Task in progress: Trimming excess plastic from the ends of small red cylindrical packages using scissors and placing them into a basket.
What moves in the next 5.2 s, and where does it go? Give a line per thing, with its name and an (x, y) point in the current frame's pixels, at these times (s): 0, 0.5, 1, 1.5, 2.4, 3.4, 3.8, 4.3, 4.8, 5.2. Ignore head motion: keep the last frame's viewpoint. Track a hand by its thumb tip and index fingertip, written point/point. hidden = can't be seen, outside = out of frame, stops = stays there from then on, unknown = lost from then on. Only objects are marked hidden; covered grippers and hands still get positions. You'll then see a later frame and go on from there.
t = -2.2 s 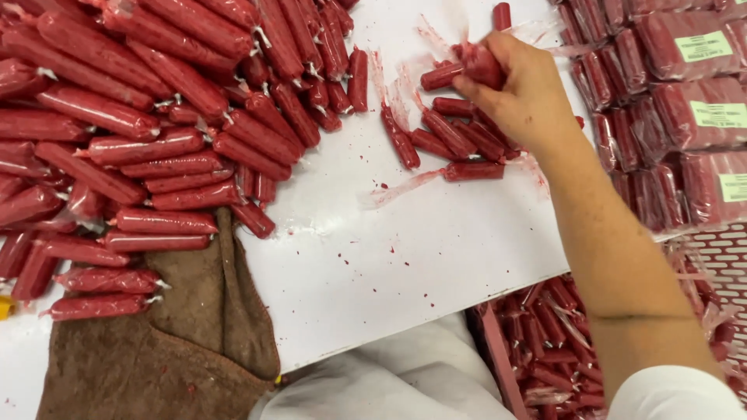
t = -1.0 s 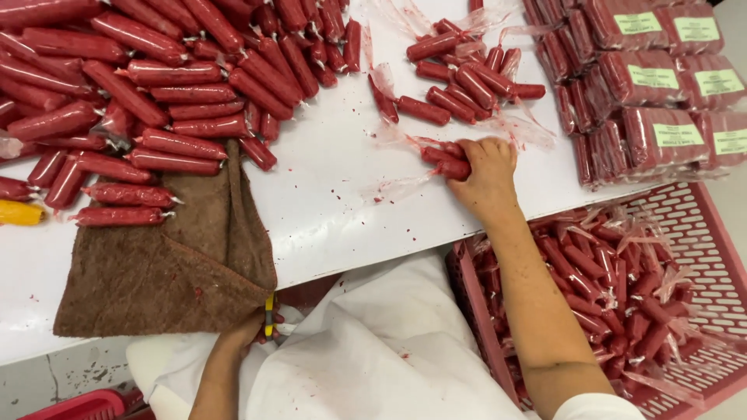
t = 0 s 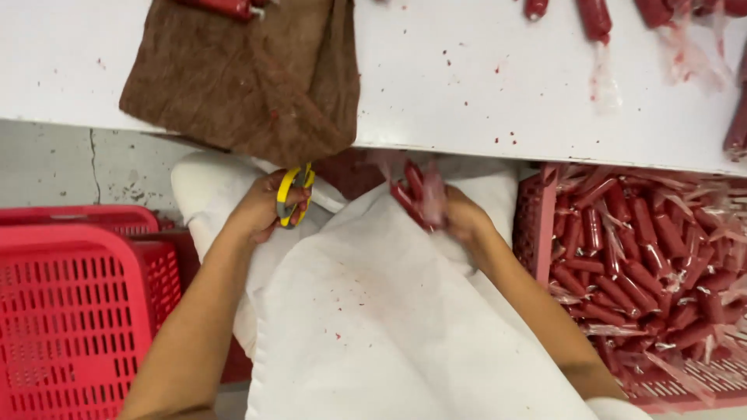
yellow and grey scissors: (294, 191) (303, 226) (304, 228) (295, 229) (294, 233) (311, 222) (296, 216) (291, 220) (333, 212) (337, 208)
bunch of red cylindrical packages: (418, 196) (393, 181) (387, 181) (385, 182) (385, 185) (389, 183) (381, 182) (377, 173) (376, 166) (374, 167)
left hand: (312, 191)/(308, 185) (307, 242)/(320, 209) (297, 247)/(311, 210) (290, 248)/(310, 217) (285, 258)/(308, 215) (303, 243)/(322, 205) (295, 235)/(312, 202) (295, 241)/(309, 194) (343, 221)/(344, 195) (345, 217)/(341, 192)
right hand: (416, 184)/(405, 181) (388, 175)/(385, 180) (383, 183)/(378, 187) (384, 187)/(375, 190) (381, 190)/(379, 192) (388, 193)/(383, 191) (383, 193)/(380, 192) (375, 183)/(387, 185) (379, 168)/(390, 159) (369, 166)/(387, 159)

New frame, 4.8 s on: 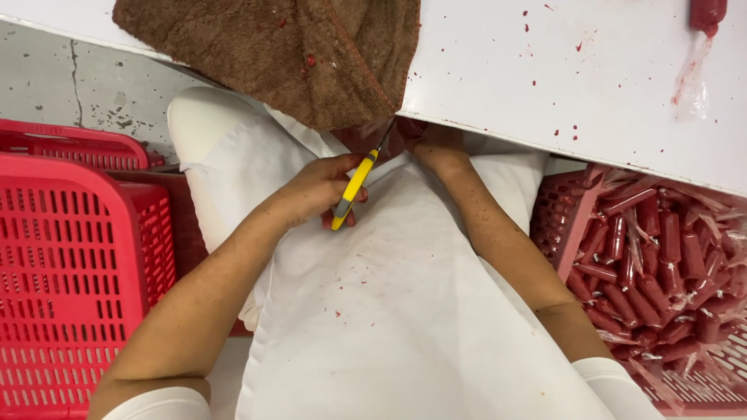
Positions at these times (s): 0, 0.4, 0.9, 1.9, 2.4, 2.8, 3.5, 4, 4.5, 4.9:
yellow and grey scissors: (358, 181) (363, 177) (338, 158) (343, 156) (353, 147) (358, 148) (358, 148) (360, 149) (354, 147) (345, 150)
left hand: (371, 194)/(371, 162) (373, 189)/(369, 158) (352, 148)/(346, 131) (346, 139)/(354, 152) (354, 141)/(363, 136) (357, 139)/(368, 132) (357, 145)/(368, 137) (359, 140)/(371, 136) (354, 134)/(363, 139) (347, 137)/(356, 145)
right hand: (411, 135)/(422, 126) (402, 133)/(420, 127) (414, 142)/(418, 144) unknown

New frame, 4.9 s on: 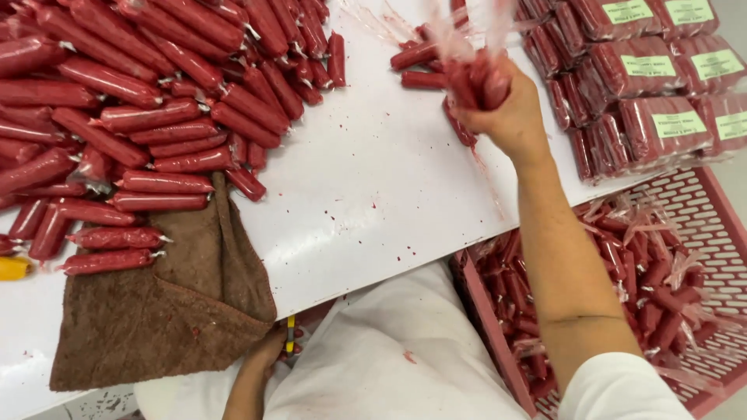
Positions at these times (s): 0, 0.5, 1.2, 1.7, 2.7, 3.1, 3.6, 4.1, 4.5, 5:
yellow and grey scissors: (289, 335) (291, 329) (274, 337) (251, 413) (256, 404) (256, 408) (263, 394) (262, 400) (253, 374) (281, 344)
bunch of red cylindrical packages: (479, 84) (514, 100) (465, 250) (341, 301) (327, 303) (327, 302) (320, 307) (315, 308) (304, 324) outside
left hand: (285, 325)/(297, 324) (284, 329)/(296, 320) (275, 324)/(279, 321) outside/(263, 385) outside/(268, 373) outside/(267, 379) (268, 413)/(273, 367) (265, 419)/(274, 375) (263, 378)/(259, 355) (279, 330)/(289, 335)
right hand: (451, 111)/(460, 64) (478, 126)/(494, 93) (450, 258)/(455, 225) (329, 307)/(330, 301) (331, 328)/(328, 299) (332, 332)/(331, 302) (326, 338)/(323, 309) (329, 333)/(321, 311) (316, 339)/(308, 320) (328, 4)/outside

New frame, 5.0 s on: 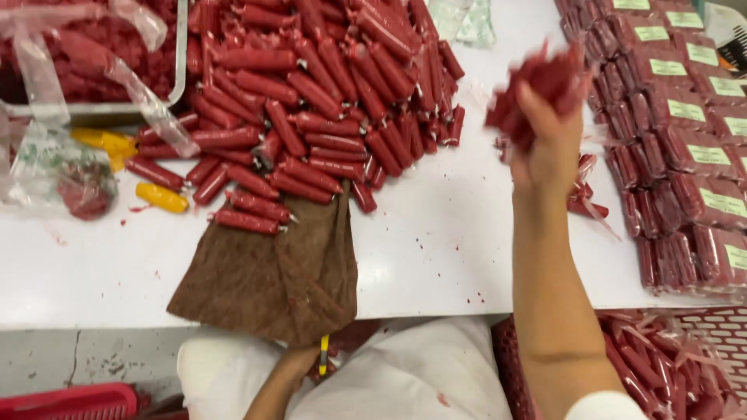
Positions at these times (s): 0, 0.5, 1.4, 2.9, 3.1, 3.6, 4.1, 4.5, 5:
yellow and grey scissors: (323, 354) (313, 358) (315, 345) (313, 346) (315, 346) (317, 344) (286, 393) (315, 398) (310, 404)
bunch of red cylindrical packages: hidden hidden (508, 187) (511, 164) (563, 219) (542, 244) (397, 329) (388, 334) (387, 335)
left hand: (326, 339)/(333, 347) (319, 331)/(326, 343) (317, 328)/(327, 338) (318, 336)/(324, 339) (318, 336)/(325, 340) (318, 334)/(327, 335) (288, 403)/(303, 377) (321, 413)/(331, 379) outside/(324, 380)

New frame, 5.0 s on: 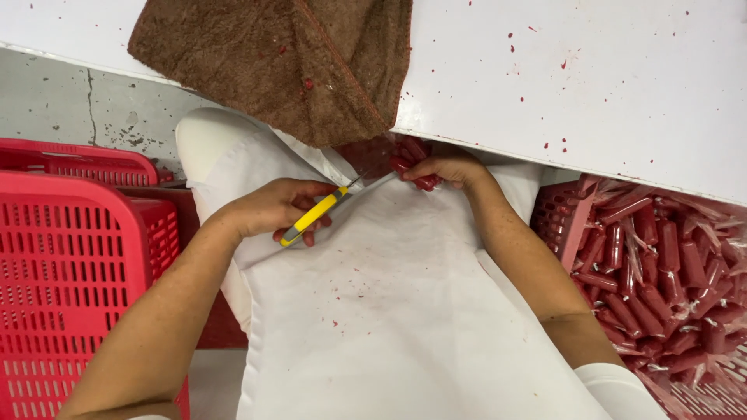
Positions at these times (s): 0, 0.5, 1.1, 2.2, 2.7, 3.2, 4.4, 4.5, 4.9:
yellow and grey scissors: (319, 211) (319, 210) (319, 192) (336, 166) (336, 164) (349, 162) (324, 159) (314, 158) (321, 205)
bunch of red cylindrical packages: outside outside outside outside outside (596, 2) (492, 196) (436, 193) (426, 150)
left hand: (319, 227)/(337, 192) (320, 226)/(337, 187) (326, 198)/(329, 166) (345, 158)/(348, 174) (340, 152)/(345, 162) (350, 156)/(358, 144) (343, 141)/(337, 136) (334, 148)/(329, 143) (325, 215)/(338, 191)
right hand: (400, 185)/(400, 164) (397, 185)/(405, 159) (409, 190)/(404, 164) outside outside (618, 15)/outside (484, 218)/(480, 181) (435, 209)/(433, 186) (425, 137)/(414, 141)

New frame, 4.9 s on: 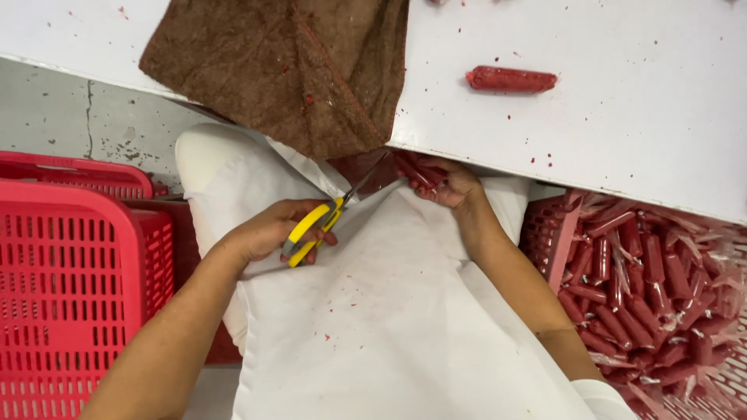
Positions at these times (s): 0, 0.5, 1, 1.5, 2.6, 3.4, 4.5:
yellow and grey scissors: (320, 225) (333, 218) (332, 219) (335, 219) (338, 186) stops
bunch of red cylindrical packages: (420, 171) (412, 175) (403, 175) (400, 174) hidden hidden hidden
bunch of red cylindrical packages: outside outside outside outside outside outside (664, 62)
left hand: (323, 235)/(336, 211) (342, 231)/(348, 197) (337, 234)/(343, 198) (342, 234)/(350, 197) (342, 184)/(347, 180) (338, 180)/(345, 180) (341, 176)/(350, 166)
right hand: (420, 160)/(409, 163) (411, 166)/(399, 168) (395, 191)/(397, 174) (393, 195)/(395, 172) outside outside (654, 71)/(689, 83)

